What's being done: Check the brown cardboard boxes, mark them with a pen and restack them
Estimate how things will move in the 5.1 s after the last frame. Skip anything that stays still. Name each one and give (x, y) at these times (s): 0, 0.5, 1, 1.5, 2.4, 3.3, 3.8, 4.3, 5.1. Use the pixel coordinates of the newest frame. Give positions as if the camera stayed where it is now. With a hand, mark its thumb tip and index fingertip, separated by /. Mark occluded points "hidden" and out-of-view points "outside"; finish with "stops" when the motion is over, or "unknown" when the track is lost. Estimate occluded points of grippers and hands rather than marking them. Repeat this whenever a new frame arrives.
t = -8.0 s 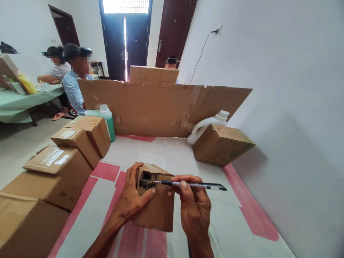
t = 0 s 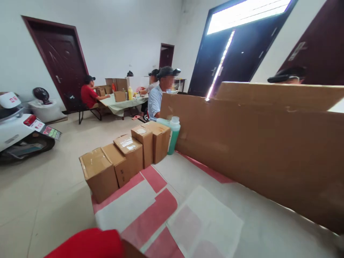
taped oblong brown cardboard box: (99, 174) (99, 174) (124, 202) (182, 220) (193, 199) (173, 192) (150, 201) (176, 208) (187, 220)

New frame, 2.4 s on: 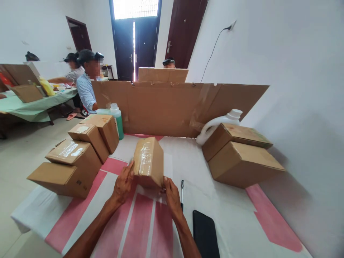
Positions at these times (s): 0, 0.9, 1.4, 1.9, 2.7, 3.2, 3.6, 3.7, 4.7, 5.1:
taped oblong brown cardboard box: (148, 163) (135, 168) (119, 187) (141, 177) (150, 179) (172, 191) (174, 187) (169, 192) (146, 207) (146, 209)
left hand: (132, 171)/(134, 162) (114, 167)/(116, 165) unknown
right hand: (165, 178)/(158, 179) (158, 155)/(152, 160) (121, 227)/(118, 208) (165, 176)/(167, 164) (164, 203)/(163, 198) (193, 191)/(188, 178) (210, 180)/(195, 179) (208, 181)/(186, 174) (153, 190)/(165, 166) (185, 206)/(185, 208)

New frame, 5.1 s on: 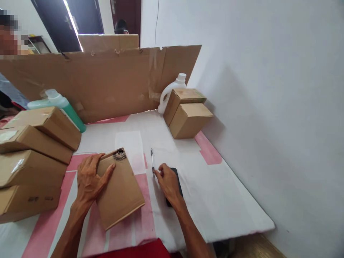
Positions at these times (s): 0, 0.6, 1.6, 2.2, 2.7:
taped oblong brown cardboard box: (119, 188) (126, 198) stops
black and clear pen: (153, 163) (151, 155) (148, 157) (149, 162) (149, 162)
black smartphone: (175, 186) (175, 186) (175, 186) (171, 187) (163, 181)
left hand: (113, 163)/(106, 155) (126, 170)/(120, 161) (127, 172)/(120, 162) stops
right hand: (154, 170)/(154, 171) (150, 159)/(153, 165) (149, 162)/(152, 164) (166, 191)/(176, 188) (160, 181)/(155, 179)

